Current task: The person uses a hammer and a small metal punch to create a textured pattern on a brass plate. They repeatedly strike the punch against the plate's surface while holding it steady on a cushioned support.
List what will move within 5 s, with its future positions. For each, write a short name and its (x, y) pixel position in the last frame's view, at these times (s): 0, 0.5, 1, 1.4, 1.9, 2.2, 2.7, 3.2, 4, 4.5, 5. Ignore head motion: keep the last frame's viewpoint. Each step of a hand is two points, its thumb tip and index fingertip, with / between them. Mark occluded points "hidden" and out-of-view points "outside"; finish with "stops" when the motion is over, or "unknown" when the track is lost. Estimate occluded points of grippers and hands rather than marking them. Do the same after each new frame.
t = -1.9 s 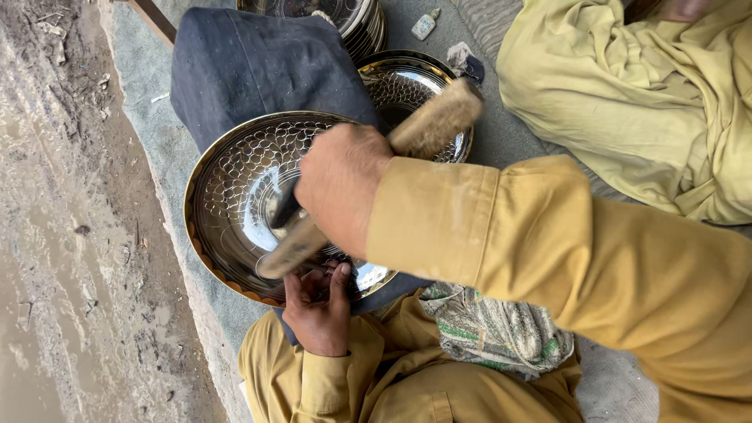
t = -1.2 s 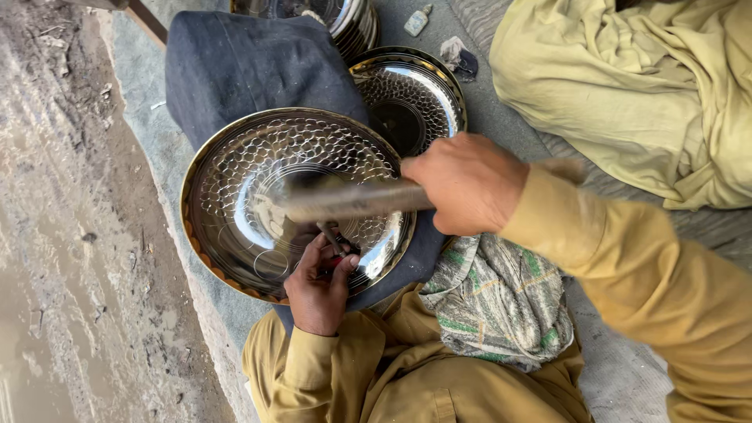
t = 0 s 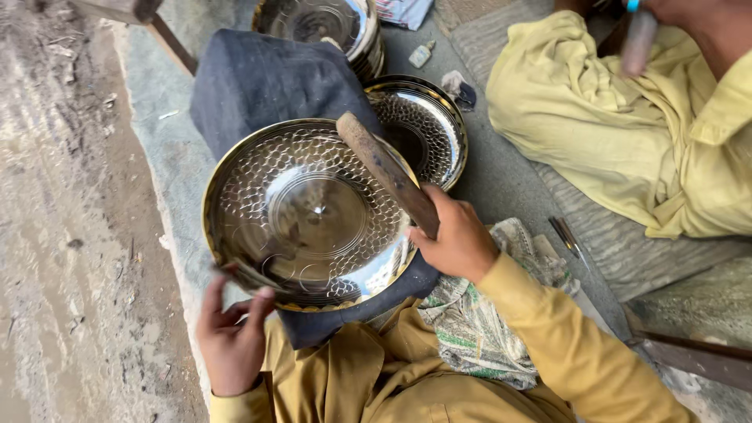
wooden hammer stick: (411, 200) (424, 218) (414, 180) (343, 192) (312, 187) (380, 188) (420, 200) (459, 271) (427, 195) (458, 265) (444, 192)
small metal punch: (249, 280) (234, 266) (310, 260) (301, 263) (298, 264) (311, 255) (332, 239) (372, 251) (353, 243) (384, 250) (339, 236)
large patterned brass plate: (315, 214) (319, 215) (321, 198) stops
left hand: (262, 290)/(233, 265) (264, 272)/(236, 255) (335, 273)/(300, 249) (333, 269)/(302, 259) (330, 267)/(298, 264) (337, 266)/(308, 263) (349, 263)/(332, 231) (366, 275)/(378, 243) (362, 268)/(350, 232) (373, 268)/(373, 238) (362, 256)/(337, 233)
right hand: (407, 226)/(418, 186) (412, 231)/(420, 211) (417, 214)/(432, 172) (358, 200)/(351, 191) (308, 206)/(309, 183) (352, 212)/(351, 198) (457, 228)/(437, 201) (457, 295)/(463, 269) (426, 227)/(440, 194) (470, 285)/(467, 250) (458, 193)/(439, 170)

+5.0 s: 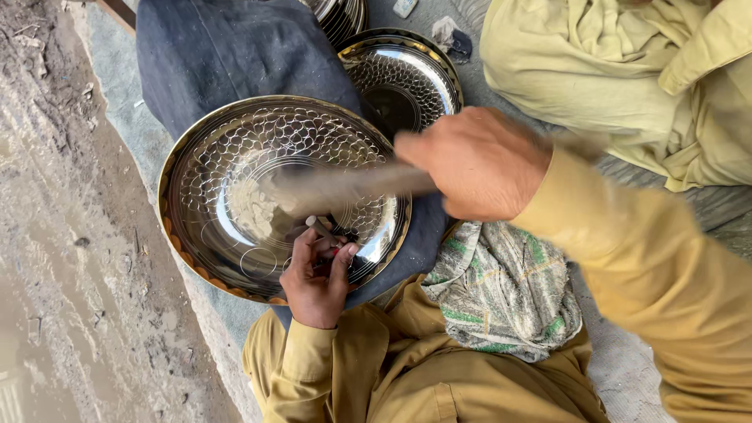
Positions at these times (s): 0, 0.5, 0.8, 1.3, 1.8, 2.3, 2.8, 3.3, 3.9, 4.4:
wooden hammer stick: (423, 176) (468, 224) (471, 266) (468, 274) (473, 262) (480, 288) (468, 235) (378, 149) (469, 250) (471, 262)
small metal punch: (322, 231) (362, 230) (382, 238) (390, 249) (403, 261) (399, 270) (332, 233) (325, 237) (377, 237) (400, 252)
left hand: (349, 250)/(319, 229) (368, 253)/(359, 218) (378, 262)/(385, 228) (382, 269)/(395, 240) (381, 274)/(405, 253) (379, 277)/(402, 259) (351, 253)/(331, 225) (347, 250)/(321, 231) (369, 257)/(377, 226) (383, 270)/(411, 245)
right hand: (439, 175)/(414, 152) (492, 249)/(475, 215) (475, 283)/(486, 260) (475, 292)/(488, 271) (469, 289)/(483, 263) (456, 299)/(470, 272) (466, 272)/(481, 245) (428, 175)/(406, 142) (480, 280)/(481, 246) (465, 289)/(480, 264)

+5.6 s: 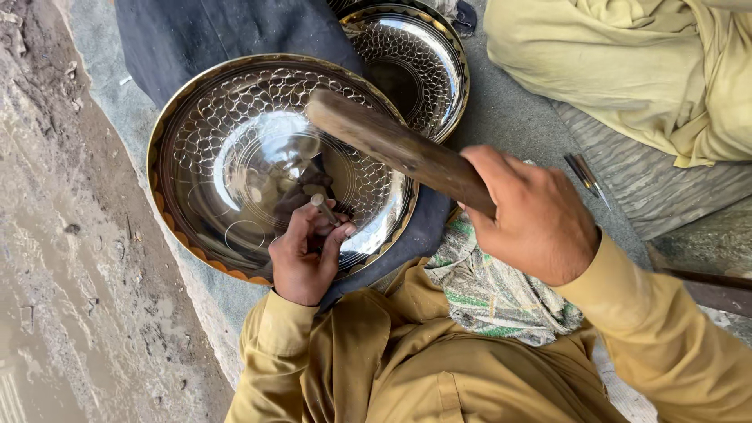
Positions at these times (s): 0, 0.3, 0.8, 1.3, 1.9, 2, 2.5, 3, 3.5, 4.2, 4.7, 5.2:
wooden hammer stick: (452, 174) (477, 196) (462, 256) (462, 254) (461, 213) (461, 195) (457, 211) (476, 240) (448, 210) (334, 159) (445, 192) (453, 211)
small metal punch: (325, 213) (337, 215) (380, 226) (402, 231) (313, 211) (316, 208) (346, 207) (391, 222) (355, 205) (293, 225) (317, 216) (340, 208)
left hand: (343, 227)/(325, 205) (347, 226)/(333, 200) (373, 239)/(387, 209) (368, 237)/(402, 225) (333, 222)/(322, 196) (335, 223)/(315, 192) (348, 224)/(345, 195) (361, 232)/(394, 217) (346, 220)/(354, 193) (326, 221)/(303, 213) (336, 220)/(333, 207) (329, 222)/(329, 205)
right hand: (468, 205)/(467, 164) (492, 200)/(470, 177) (476, 275)/(482, 250) (455, 277)/(467, 249) (465, 244)/(474, 215) (464, 231)/(473, 200) (485, 236)/(475, 199) (467, 264)/(487, 243) (471, 238)/(468, 201) (371, 140)/(360, 134) (495, 204)/(473, 178) (486, 236)/(478, 206)

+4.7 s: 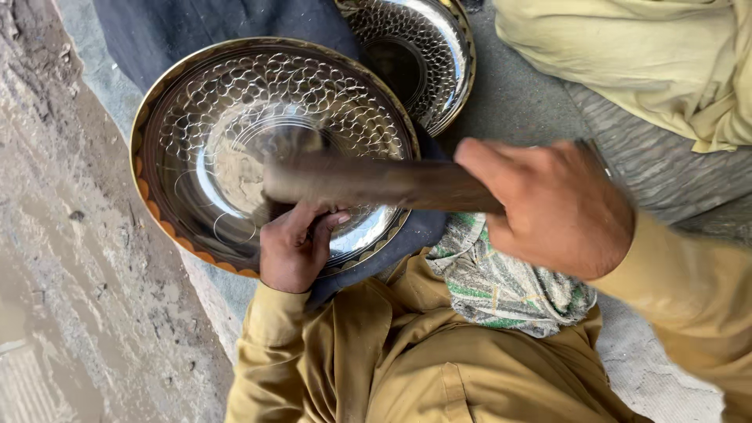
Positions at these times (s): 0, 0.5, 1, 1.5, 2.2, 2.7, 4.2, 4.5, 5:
wooden hammer stick: (452, 188) (460, 207) (427, 184) (338, 143) (321, 143) (388, 118) (492, 239) (538, 235) (499, 262)
small metal punch: (318, 210) (342, 201) (309, 222) (292, 233) (296, 227) (299, 222) (175, 335) (220, 304) (282, 305)
large patterned brass plate: (275, 157) (275, 157) (275, 157) (275, 157) (275, 157) (275, 157) (275, 157) (263, 196) (275, 190)
left hand: (338, 213)/(335, 200) (330, 216)/(330, 199) (340, 236)/(315, 215) (328, 232)/(301, 236) (330, 239)/(295, 234) (330, 236)/(291, 205) (194, 302)/(190, 301) (232, 283)/(227, 267) (301, 282)/(281, 298)
right hand: (505, 202)/(483, 174) (494, 234)/(486, 202) (446, 202)/(431, 162) (334, 166)/(322, 157) (346, 167)/(336, 148) (395, 131)/(363, 98) (474, 231)/(462, 215) (519, 235)/(514, 225) (505, 237)/(499, 224)

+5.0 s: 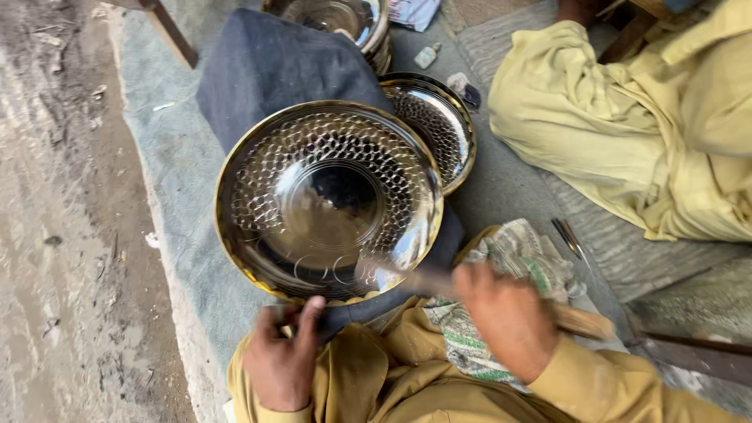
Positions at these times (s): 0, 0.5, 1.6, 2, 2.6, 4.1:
wooden hammer stick: (488, 296) (530, 252) (502, 180) (473, 190) (477, 215) (465, 205)
small metal punch: (286, 323) (228, 304) (216, 344) (259, 300) (377, 212) (324, 228)
large patterned brass plate: (329, 202) (324, 198) (333, 184) stops
left hand: (307, 303)/(284, 317) (262, 294)/(249, 298) (210, 326)/(211, 329) (285, 314)/(260, 282) (375, 233)/(380, 198) (345, 243)/(330, 216)
right hand: (493, 275)/(488, 263) (511, 254)/(516, 255) (500, 194)/(502, 185) (483, 219)/(492, 185) (484, 239)/(497, 203) (471, 240)/(477, 205)

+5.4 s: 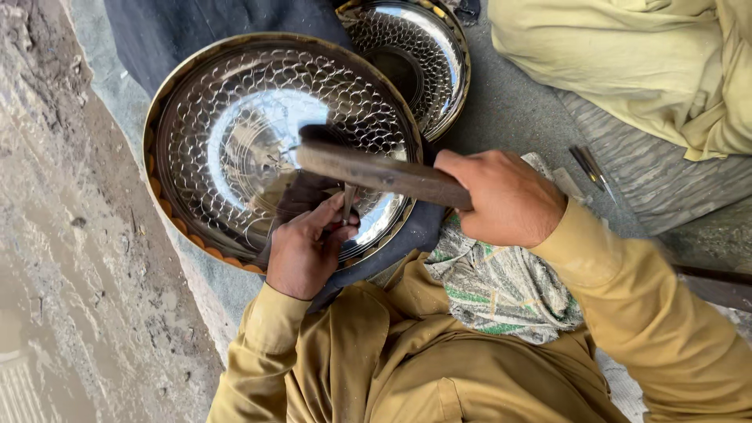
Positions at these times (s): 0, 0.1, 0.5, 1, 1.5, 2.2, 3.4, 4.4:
wooden hammer stick: (429, 184) (429, 176) (422, 207) (381, 90) (453, 196) (446, 198) (421, 204) (457, 216)
small metal punch: (348, 204) (353, 208) (359, 215) (287, 195) (348, 190) (316, 188) (337, 216) (352, 208)
left hand: (349, 231)/(349, 192) (350, 233)/(353, 193) (340, 238)/(348, 202) (300, 218)/(280, 179) (334, 210)/(355, 175) (320, 210)/(317, 173) (331, 240)/(333, 202) (346, 233)/(349, 196)
right hand: (459, 204)/(444, 174) (459, 210)/(451, 180) (443, 234)/(441, 198) (384, 159)/(403, 112) (478, 226)/(477, 176) (459, 233)/(462, 197) (445, 231)/(437, 201) (459, 248)/(465, 206)

